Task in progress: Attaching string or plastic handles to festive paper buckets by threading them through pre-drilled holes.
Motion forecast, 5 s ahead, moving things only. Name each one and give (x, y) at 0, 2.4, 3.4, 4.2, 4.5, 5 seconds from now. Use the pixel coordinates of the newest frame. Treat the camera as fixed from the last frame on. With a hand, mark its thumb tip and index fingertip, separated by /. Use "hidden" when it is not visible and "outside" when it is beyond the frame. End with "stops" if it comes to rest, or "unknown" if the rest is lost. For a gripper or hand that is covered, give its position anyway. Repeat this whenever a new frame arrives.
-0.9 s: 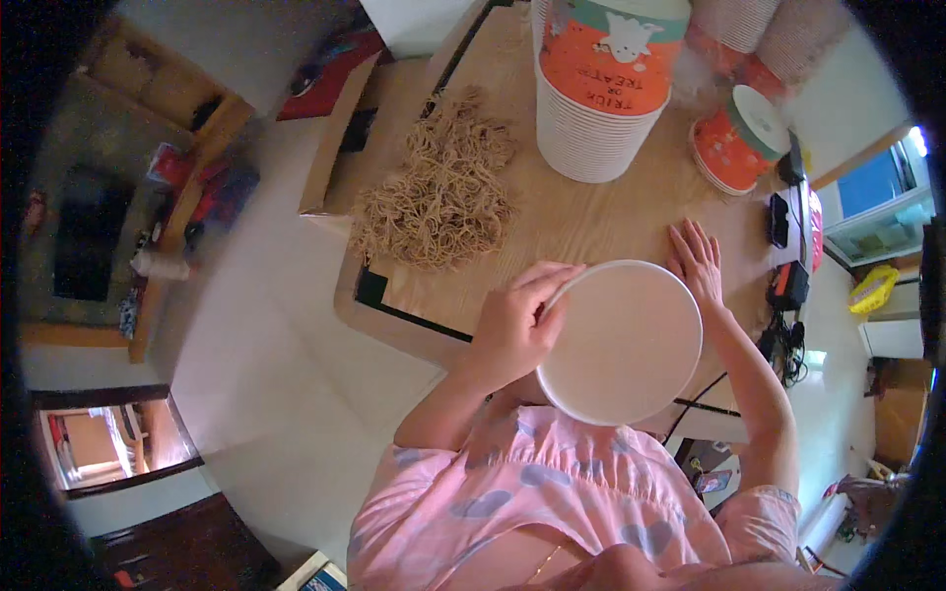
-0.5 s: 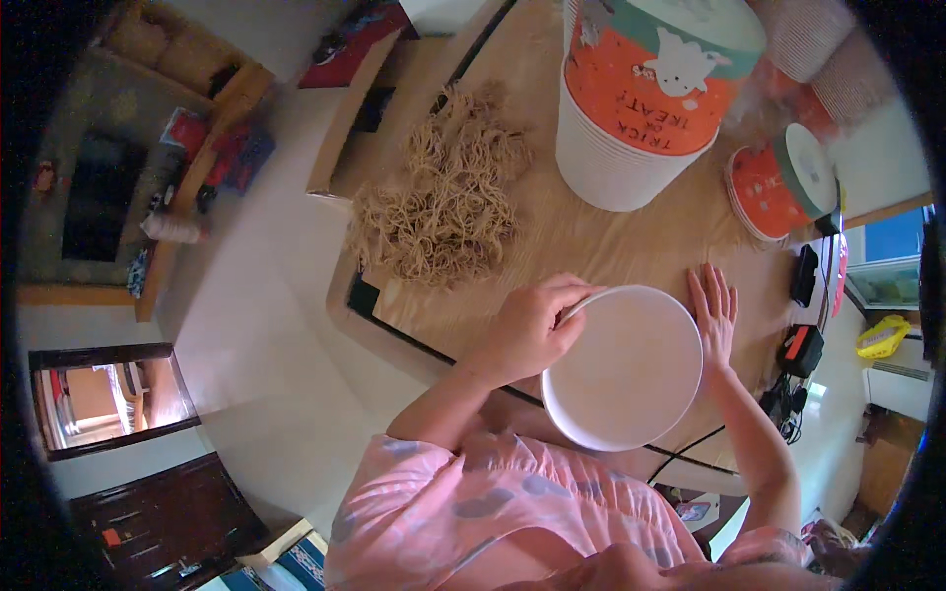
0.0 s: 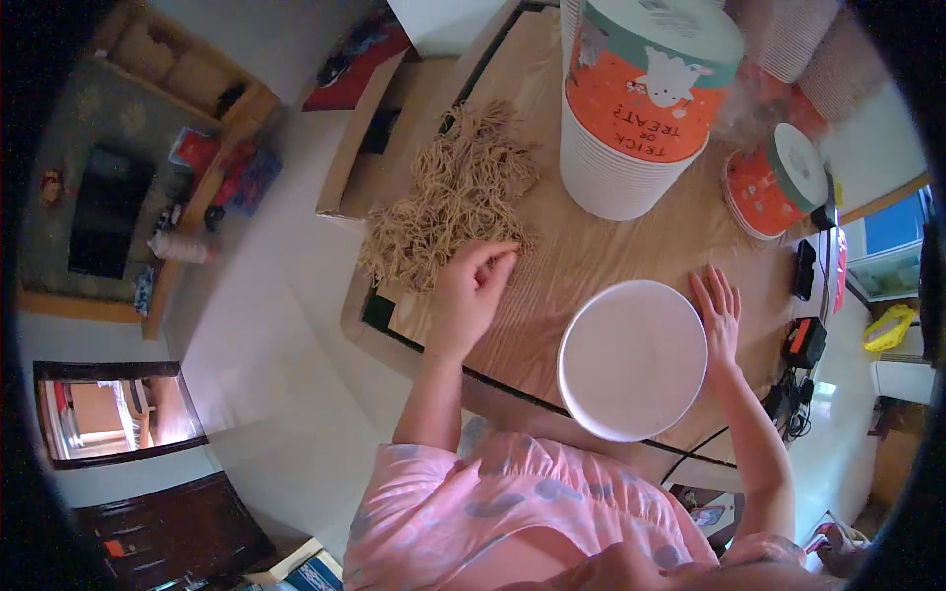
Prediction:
orange Halloween paper bucket with white interior: (633, 361) (635, 367) (641, 412) stops
piece of tan twine: hidden hidden (634, 406) (636, 391) (641, 395) (627, 363)
right hand: (692, 309)/(698, 276) (690, 356)/(692, 335) (643, 418)/(654, 406) (646, 404)/(653, 393) (643, 401)/(653, 395) (650, 379)/(666, 359)

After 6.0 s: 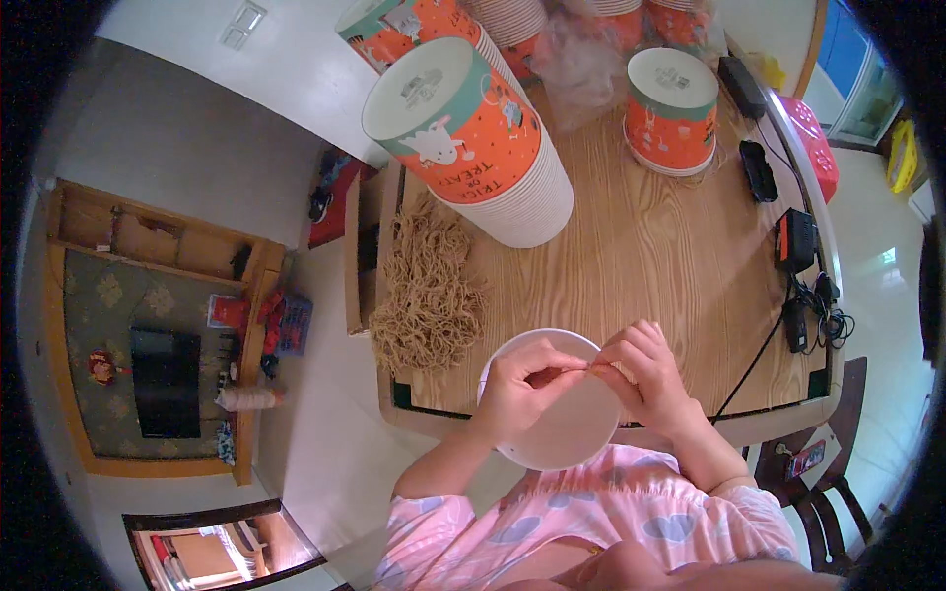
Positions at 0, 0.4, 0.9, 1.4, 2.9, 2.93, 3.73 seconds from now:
piece of tan twine: (588, 368) (579, 354) (582, 351) (585, 346) stops
right hand: (600, 372)/(605, 366) (613, 346)/(616, 340) (610, 343)/(614, 337) (603, 348)/(596, 337) (612, 340)/(612, 334) (612, 340)/(612, 335) (602, 347)/(595, 338)

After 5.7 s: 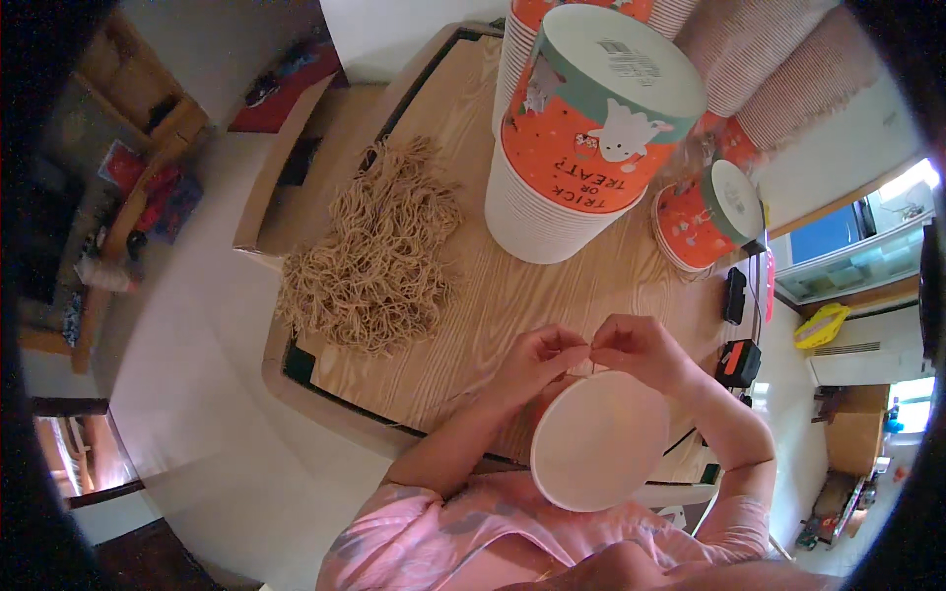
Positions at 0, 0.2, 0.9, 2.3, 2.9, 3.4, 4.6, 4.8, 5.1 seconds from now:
left hand: (582, 354)/(583, 348) (593, 367)/(594, 365) (591, 371)/(592, 373) (589, 361)/(582, 372) (584, 381)/(596, 368) (593, 377)/(592, 371) (589, 367)/(590, 372) (591, 372)/(594, 375) (594, 368)/(604, 369)
right hand: (592, 356)/(595, 358) (596, 349)/(599, 350) (587, 326)/(605, 351) (623, 349)/(624, 348) (597, 355)/(594, 353) (615, 374)/(615, 365) (601, 382)/(602, 372) (604, 379)/(604, 368) (606, 365)/(608, 356)

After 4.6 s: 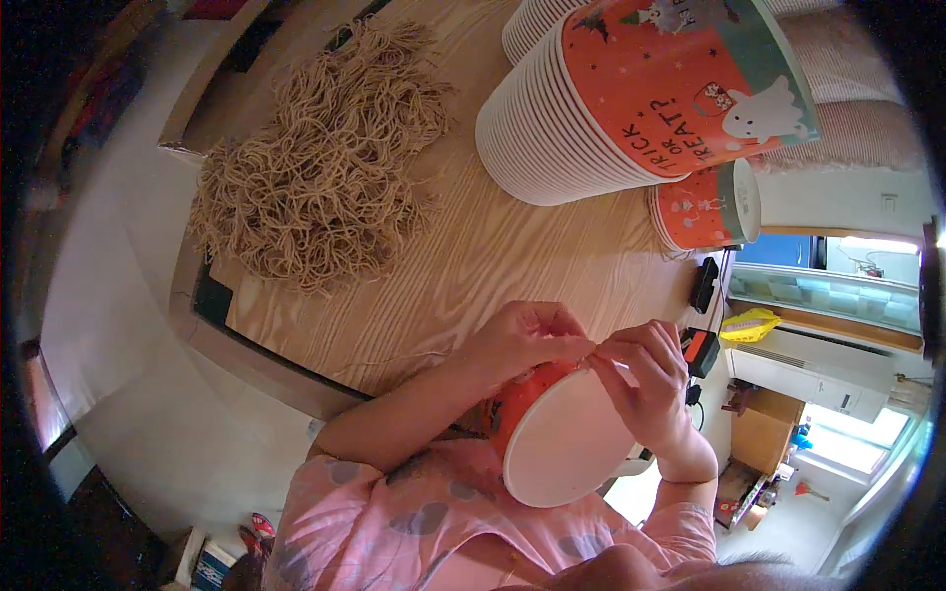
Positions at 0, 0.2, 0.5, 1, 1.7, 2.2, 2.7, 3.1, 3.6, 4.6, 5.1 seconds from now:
left hand: (586, 343)/(580, 346) (588, 349)/(586, 351) (590, 345)/(597, 346) (589, 352)/(592, 343) (582, 349)/(586, 341) (581, 352)/(584, 346) (578, 336)/(579, 328) (571, 338)/(571, 333) (582, 369)/(592, 334) stops
right hand: (596, 363)/(604, 354) (599, 359)/(605, 348) (601, 342)/(606, 334) (613, 353)/(620, 348) (604, 357)/(603, 343) (602, 360)/(603, 348) (607, 343)/(604, 335) (587, 359)/(580, 353) (593, 364)/(585, 356) stops

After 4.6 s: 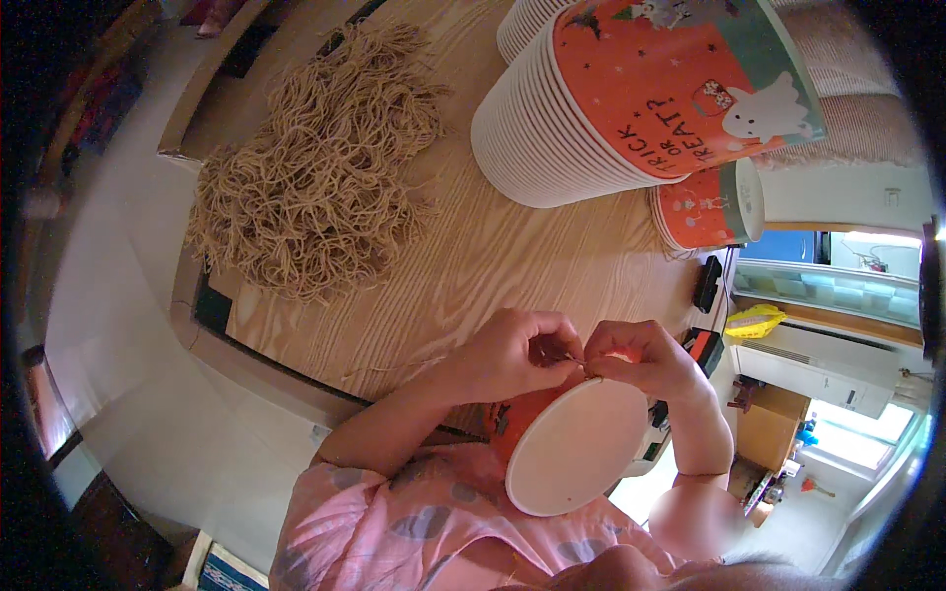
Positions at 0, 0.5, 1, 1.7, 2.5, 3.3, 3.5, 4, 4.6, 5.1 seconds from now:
piece of tan twine: (579, 363) (580, 364) (581, 353) (580, 347) (580, 349) (581, 346) (578, 347) stops
left hand: (573, 371)/(575, 356) (578, 374)/(578, 358) (571, 361)/(574, 342) (567, 339)/(568, 334) (578, 359)/(584, 339) (575, 354)/(574, 341) (574, 357)/(575, 345) (571, 345)/(568, 339) (561, 316)/(554, 314) (560, 311)/(555, 305)
right hand: (592, 370)/(589, 363) (595, 367)/(591, 362) (591, 361)/(587, 354) (589, 362)/(586, 353) (594, 359)/(593, 354) (592, 358)/(591, 354) (591, 359)/(590, 355) (590, 353)/(589, 348) (590, 346)/(589, 350) (576, 320)/(561, 341)

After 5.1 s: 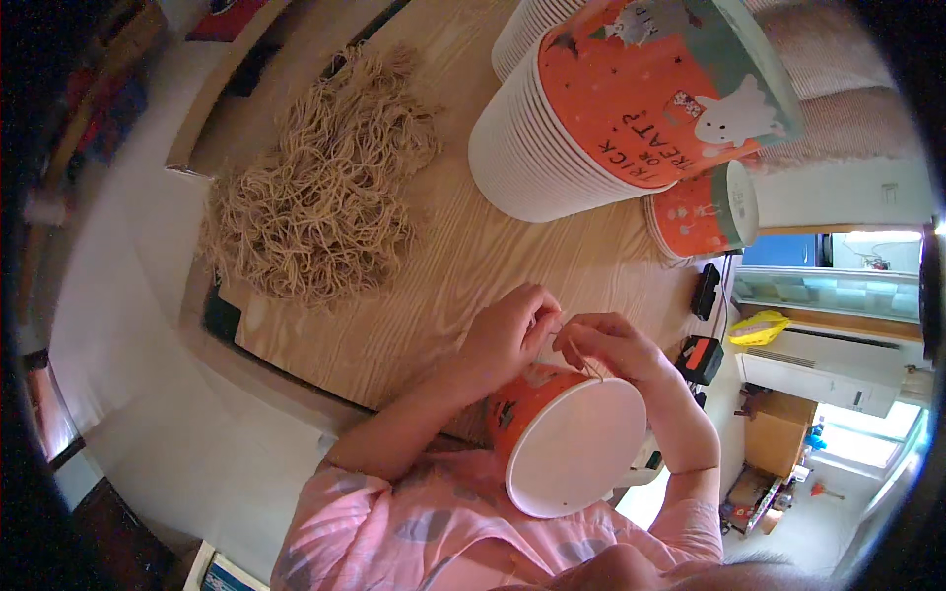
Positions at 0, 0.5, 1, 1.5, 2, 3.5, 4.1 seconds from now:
orange Halloween paper bucket with white interior: (569, 442) (570, 441) (570, 439) (569, 440) (566, 441) (550, 455) (553, 452)
piece of tan twine: (573, 347) (581, 344) (575, 339) (579, 350) (576, 357) (586, 371) (580, 380)
left hand: (556, 320)/(551, 314) (559, 335)/(555, 330) (550, 321)/(542, 320) (563, 351)/(561, 337) (564, 350)/(560, 340) (574, 384)/(567, 368) (567, 383)/(563, 368)
right hand: (572, 328)/(558, 349) (581, 326)/(574, 339) (589, 354)/(587, 362) (586, 357)/(582, 360) (578, 363)/(587, 357) (584, 367)/(586, 354) (588, 372)/(598, 358)

